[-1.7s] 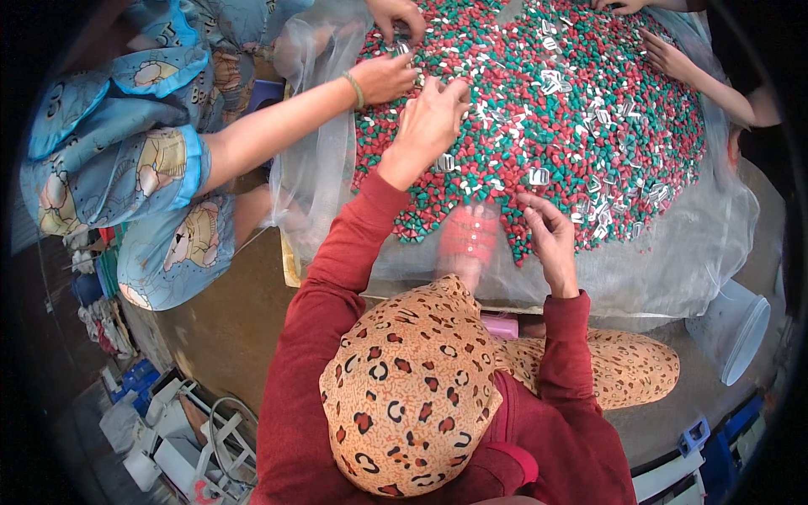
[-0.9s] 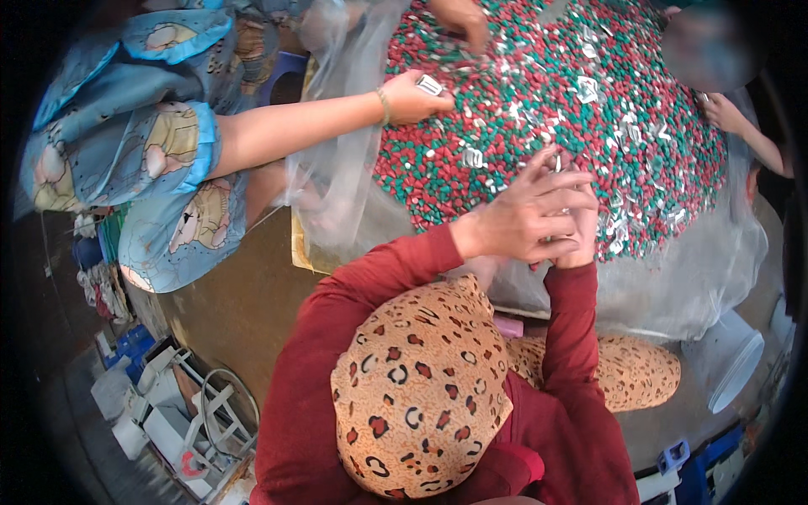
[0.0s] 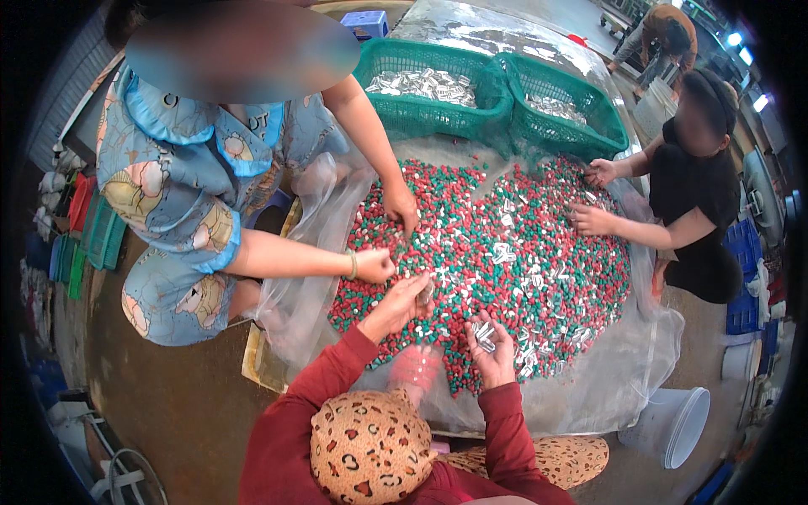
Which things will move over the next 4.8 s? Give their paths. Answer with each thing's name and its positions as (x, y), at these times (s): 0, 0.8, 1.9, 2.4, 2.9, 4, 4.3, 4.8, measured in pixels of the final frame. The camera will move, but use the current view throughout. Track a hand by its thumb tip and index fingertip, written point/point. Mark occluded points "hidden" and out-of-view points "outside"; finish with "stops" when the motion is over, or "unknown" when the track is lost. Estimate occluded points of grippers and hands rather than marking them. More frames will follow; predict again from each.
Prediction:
bunch of silver metal buckles: hidden hidden (464, 341) (516, 331) hidden (468, 262) (450, 282) (509, 336)
bunch of silver metal buckles: hidden hidden hidden hidden hidden (518, 362) (501, 337) (533, 375)
left hand: (425, 275)/(431, 289) (453, 300)/(453, 285) (485, 341)/(488, 339) (521, 336)/(524, 328) (498, 339)/(495, 337) (475, 265)/(473, 264) (451, 258)/(467, 261) (507, 339)/(507, 334)
right hand: (495, 319)/(483, 314) (596, 242)/(591, 238) (522, 362)/(532, 352) (502, 388)/(507, 369) (552, 363)/(560, 354) (515, 369)/(528, 354) (487, 346)/(494, 336) (538, 373)/(538, 366)

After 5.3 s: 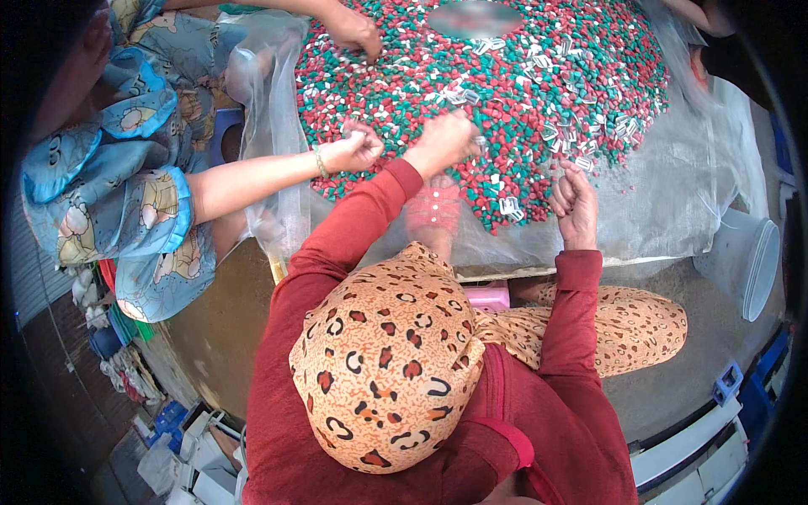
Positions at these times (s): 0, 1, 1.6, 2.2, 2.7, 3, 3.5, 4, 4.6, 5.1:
bunch of silver metal buckles: (478, 143) (460, 129) (479, 107) (450, 98) (449, 104) (448, 109) (447, 118) (495, 169) (503, 131) hidden
bunch of silver metal buckles: (563, 181) hidden (527, 122) (552, 149) (506, 185) hidden hidden hidden hidden hidden
left hand: (476, 153)/(471, 139) (476, 108)/(487, 108) (498, 115)/(499, 106) (460, 107)/(451, 94) (510, 139)/(517, 124) (522, 119)/(520, 115) (457, 90)/(477, 99) (474, 123)/(512, 141) (513, 105)/(523, 112) unknown
right hand: (569, 168)/(562, 163) (521, 140)/(528, 135) (523, 129)/(522, 125) (535, 150)/(544, 145) (504, 187)/(507, 180) (533, 175)/(530, 175) (545, 135)/(550, 127) (511, 134)/(511, 127) (550, 171)/(548, 159) (541, 192)/(540, 179)

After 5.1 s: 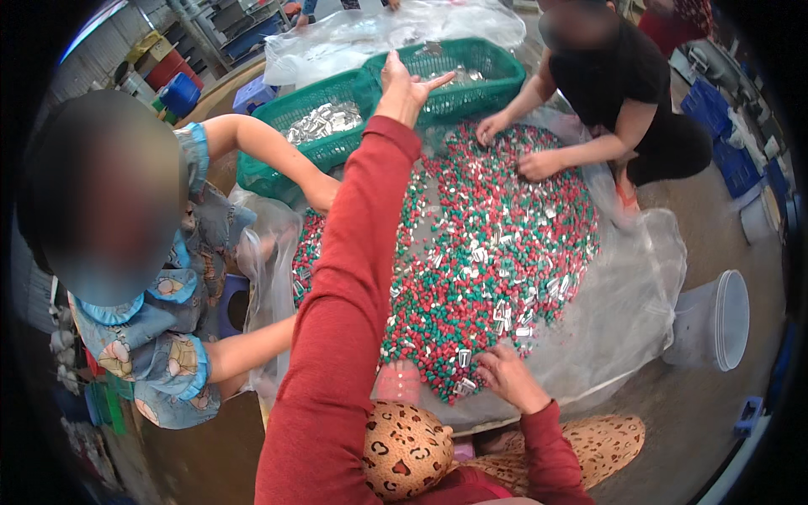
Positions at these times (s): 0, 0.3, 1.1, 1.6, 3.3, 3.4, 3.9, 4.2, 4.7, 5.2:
bunch of silver metal buckles: hidden hidden (428, 320) (463, 367) hidden hidden hidden hidden hidden hidden
silver metal buckle: hidden hidden hidden hidden (415, 277) (415, 277) (427, 285) (435, 290) hidden hidden
left hand: (398, 44)/(402, 59) (469, 303)/(470, 298) (429, 304)/(438, 307) (450, 357)/(458, 338) (415, 271)/(414, 270) (415, 273)/(414, 268) (412, 285)/(415, 270) (435, 299)/(432, 287) (396, 311)/(398, 303) (400, 317)/(400, 312)
right hand: (483, 366)/(482, 357) (557, 340)/(559, 329) (460, 369)/(464, 364) (464, 338)/(454, 348) (443, 322)/(437, 315) (443, 327)/(437, 321) (441, 335)/(436, 331) (472, 319)/(462, 311) (453, 242)/(452, 234) (484, 176)/(476, 182)

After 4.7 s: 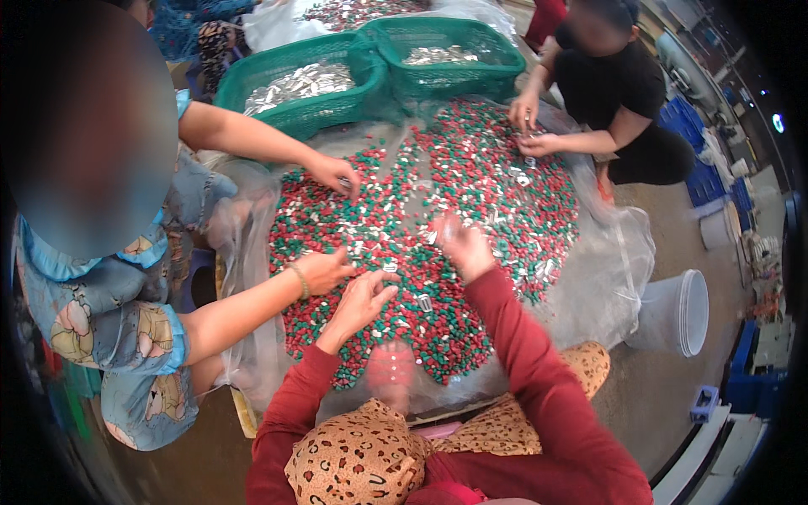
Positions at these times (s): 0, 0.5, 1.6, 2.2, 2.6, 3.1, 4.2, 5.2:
bunch of silver metal buckles: hidden hidden (447, 309) (469, 310) (436, 245) (428, 306) hidden hidden
left hand: (398, 288)/(397, 279) (406, 295)/(401, 289) (434, 287)/(427, 269) (375, 289)/(364, 272) (352, 285)/(340, 266) (383, 280)/(378, 270) (421, 307)/(422, 290) (479, 302)/(473, 293)
right hand: (454, 220)/(452, 212) (487, 159)/(475, 163) (465, 292)/(448, 286) (472, 297)/(467, 292) (448, 242)/(441, 237) (433, 274)/(407, 273) (560, 207)/(555, 207) (510, 318)/(509, 312)

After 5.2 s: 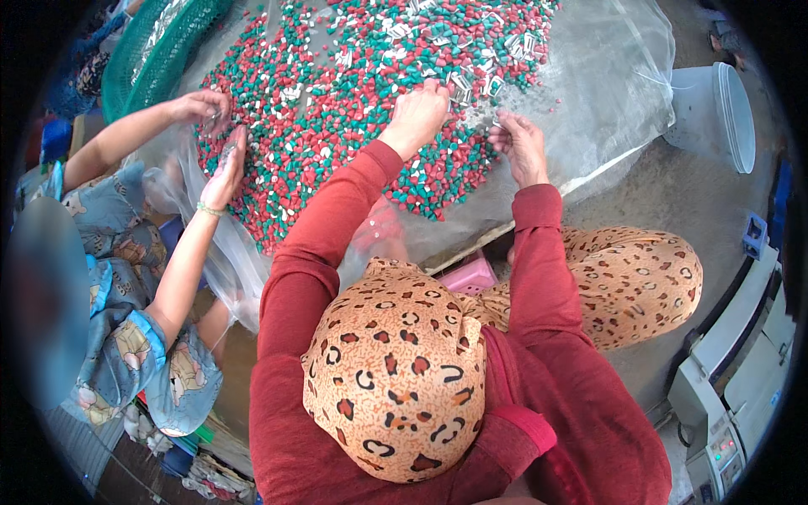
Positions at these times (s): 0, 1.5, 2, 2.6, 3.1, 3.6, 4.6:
bunch of silver metal buckles: (499, 122) (484, 80) (514, 79) (433, 106) (424, 102) (458, 106) (428, 71)
bunch of silver metal buckles: hidden hidden hidden hidden (375, 96) (345, 98) (344, 78)
left hand: (448, 108)/(438, 100) (344, 57)/(342, 61) (439, 72)/(447, 55) (404, 98)/(399, 87) (374, 108)/(370, 108) (339, 78)/(350, 62) (348, 49)/(359, 52)
right hand: (499, 117)/(497, 110) (491, 70)/(482, 73) (521, 68)/(509, 53) (430, 112)/(436, 105) (419, 107)/(424, 96) (447, 87)/(446, 87) (416, 80)/(428, 63)

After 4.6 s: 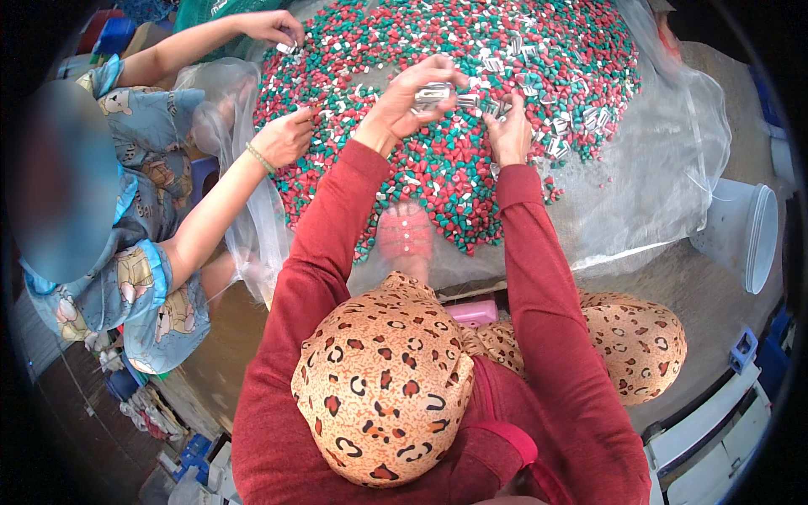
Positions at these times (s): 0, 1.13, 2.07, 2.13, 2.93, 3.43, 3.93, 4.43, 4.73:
bunch of silver metal buckles: (433, 96) (447, 155) hidden hidden hidden hidden hidden hidden hidden
bunch of silver metal buckles: hidden hidden hidden hidden (561, 152) (471, 142) (495, 132) stops
left hand: (447, 70)/(455, 76) (428, 114)/(459, 120) outside outside (488, 170)/(495, 154) (389, 115)/(396, 98) (421, 162)/(438, 156) (410, 102)/(429, 102) (413, 115)/(416, 118)
right hand: (487, 116)/(503, 103) (447, 120)/(447, 90) (605, 118)/(604, 105) (614, 126)/(619, 116) (547, 151)/(568, 143) (473, 137)/(470, 123) (500, 139)/(501, 125) (488, 145)/(500, 126) (492, 137)/(498, 137)

